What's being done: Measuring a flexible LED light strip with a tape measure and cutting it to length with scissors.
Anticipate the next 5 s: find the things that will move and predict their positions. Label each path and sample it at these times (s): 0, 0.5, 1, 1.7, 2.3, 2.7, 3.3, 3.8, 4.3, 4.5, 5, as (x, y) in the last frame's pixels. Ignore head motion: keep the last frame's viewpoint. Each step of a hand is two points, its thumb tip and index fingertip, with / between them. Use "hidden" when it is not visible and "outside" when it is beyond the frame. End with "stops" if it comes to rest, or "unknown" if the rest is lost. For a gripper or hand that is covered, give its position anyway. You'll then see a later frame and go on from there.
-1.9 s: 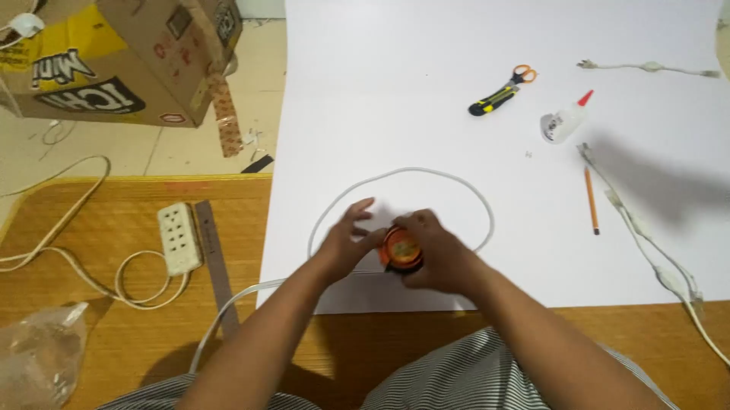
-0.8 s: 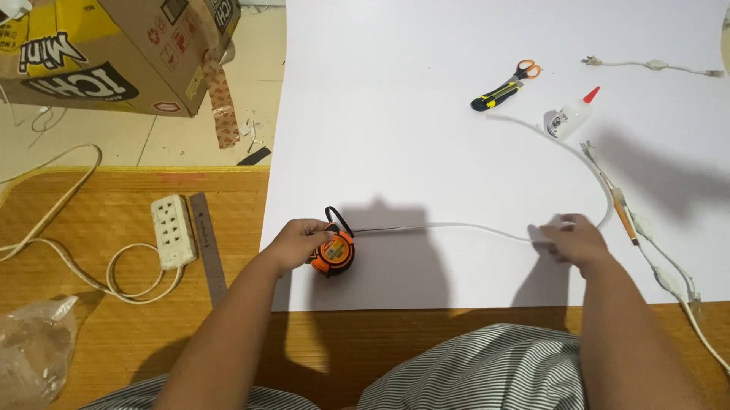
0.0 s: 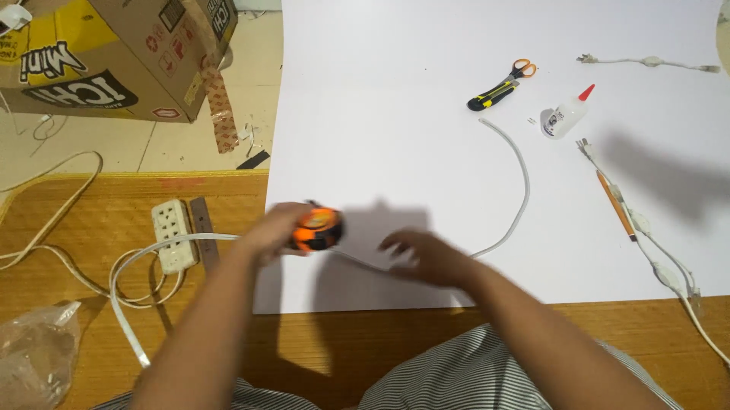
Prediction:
orange and black tape measure: (318, 228) (334, 269) (294, 260) (278, 243) (309, 218) (440, 236) (420, 237) (338, 226) (462, 203) (454, 196) (462, 195)
white flexible LED strip: (359, 262) (374, 256) (359, 261) (350, 253) (341, 244) (308, 245) (308, 245) (308, 245) (324, 235) (323, 213) (323, 216)
left hand: (312, 208)/(312, 213) (333, 249)/(329, 256) (290, 244)/(290, 248) (270, 228)/(269, 244) (294, 203)/(296, 201) (382, 204)/(396, 203) (381, 227)/(379, 234) (310, 216)/(315, 224) (240, 224)/(243, 228) (255, 229)/(262, 217) (260, 217)/(269, 226)
right hand: (395, 271)/(383, 244) (461, 248)/(467, 245) (559, 244)/(570, 247) (575, 233)/(575, 239) (555, 223)/(576, 201) (422, 227)/(435, 209) (430, 242)/(419, 197) (340, 218)/(346, 221) (466, 198)/(476, 194) (461, 182)/(461, 202) (419, 225)/(417, 215)

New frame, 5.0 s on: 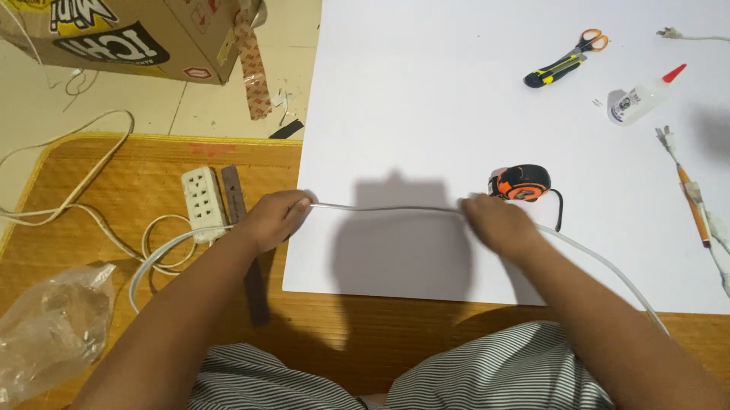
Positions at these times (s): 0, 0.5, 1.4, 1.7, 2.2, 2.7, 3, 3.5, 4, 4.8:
white flexible LED strip: (382, 208) (388, 222) (393, 230) (388, 234) (380, 236) (389, 236) (406, 238) (473, 235) (463, 222) (403, 212)
left hand: (304, 201)/(312, 210) (310, 230)/(304, 234) (295, 233)/(299, 233) (293, 241)/(290, 235) (284, 248)/(282, 238) (286, 250)/(283, 240) (282, 249)/(277, 245) (442, 252)/(440, 233) (393, 231)/(393, 232) (270, 218)/(274, 213)
right hand: (471, 218)/(468, 207) (498, 230)/(527, 219) (548, 221)/(587, 199) (564, 221)/(595, 230) (601, 227)/(623, 186) (498, 221)/(504, 190) (520, 221)/(551, 222) (618, 226)/(628, 246) (611, 207)/(605, 215) (642, 215)/(627, 213)

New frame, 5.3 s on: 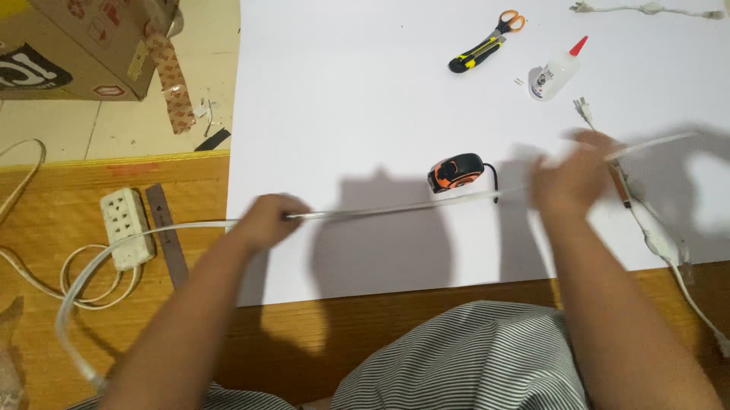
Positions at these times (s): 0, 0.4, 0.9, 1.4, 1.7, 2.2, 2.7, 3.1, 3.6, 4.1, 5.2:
orange and black tape measure: (456, 172) (456, 172) (456, 172) (456, 172) (456, 172) (447, 173) (342, 216) (334, 217) (324, 226) (317, 221) (333, 221)
white flexible LED strip: (336, 213) (367, 221) (357, 207) (371, 205) (378, 205) (378, 219) (318, 223) (310, 232) (308, 244) (310, 235) (419, 198)
left hand: (296, 222)/(308, 214) (352, 230)/(352, 223) (265, 222)/(266, 223) (278, 226)/(279, 223) (290, 226)/(290, 223) (303, 234)/(301, 229) (292, 228)/(294, 224) (285, 245)/(287, 240) (288, 246)/(290, 238) (290, 246)/(293, 239) (301, 245)/(303, 238)
right hand: (546, 161)/(572, 143) (383, 216)/(385, 218) (455, 200)/(462, 206) (506, 186)/(521, 190) (518, 180)/(538, 194) (464, 187)/(458, 157) (349, 233)/(346, 195) (351, 234)/(345, 199) (344, 238)/(332, 206) (326, 237)/(313, 202) (354, 231)/(336, 200)

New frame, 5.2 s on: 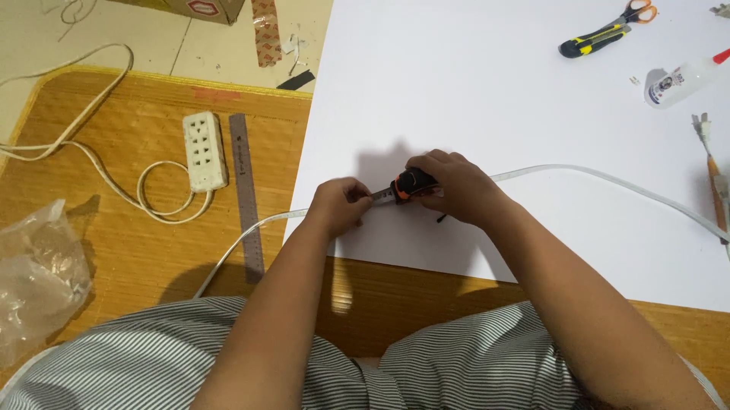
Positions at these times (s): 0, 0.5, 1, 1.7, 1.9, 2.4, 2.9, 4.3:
orange and black tape measure: (413, 184) (409, 184) (456, 174) (526, 193) (550, 202) (662, 201) (729, 203) outside
white flexible LED strip: (502, 177) (501, 175) (553, 164) (409, 208) (418, 211) (456, 211) (463, 212) hidden
left hand: (368, 204)/(368, 198) (366, 198)/(367, 200) (363, 204)/(360, 202) (313, 206)/(316, 208) (317, 206)/(320, 209) (315, 208)/(314, 205) (306, 208)/(305, 209) (259, 202)/(257, 204)
right hand: (426, 199)/(412, 164) (422, 199)/(408, 164) (466, 188)/(457, 154) (542, 213)/(543, 178) (563, 219)/(565, 186) (668, 219)/(672, 206) (723, 223)/(724, 199) outside

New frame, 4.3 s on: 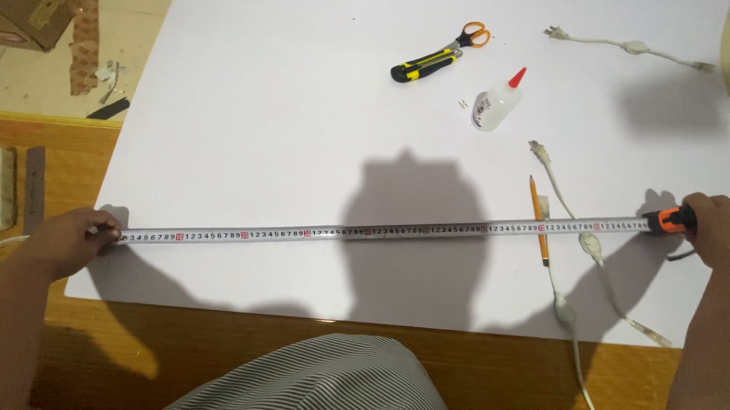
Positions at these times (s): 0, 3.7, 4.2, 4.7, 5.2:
orange and black tape measure: (673, 220) (690, 225) (690, 221) outside (553, 264)
left hand: (112, 236)/(114, 237) (115, 241)/(117, 237) (114, 239)/(119, 237) (98, 186)/(98, 185) (230, 200)/(239, 207)

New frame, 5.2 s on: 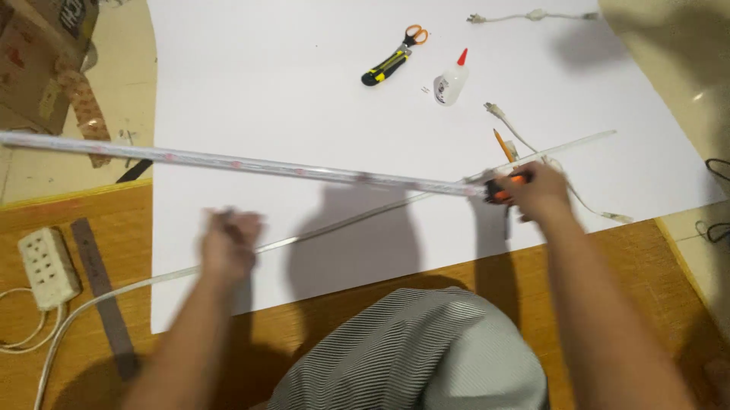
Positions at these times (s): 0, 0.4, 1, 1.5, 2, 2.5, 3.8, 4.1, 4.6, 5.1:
orange and black tape measure: (509, 186) (403, 213) (370, 243) (373, 257) (418, 259) (416, 267) (393, 239) (369, 249) (331, 275) (307, 317)
left hand: (221, 208)/(232, 213) (358, 216)/(364, 212) (339, 232)/(354, 236) (318, 235)/(348, 229) (232, 221)/(245, 214) (230, 203)/(227, 194) (245, 202)/(246, 196) (344, 227)/(345, 221) (332, 227)/(341, 230) (330, 273)/(336, 287)
right hand: (502, 182)/(515, 177) (389, 201)/(418, 206) (349, 242)/(370, 236) (349, 256)/(363, 242) (390, 250)/(400, 252) (395, 258)/(399, 257) (385, 243)/(391, 234) (349, 242)/(363, 242) (343, 192)/(358, 203) (388, 166)/(370, 178)

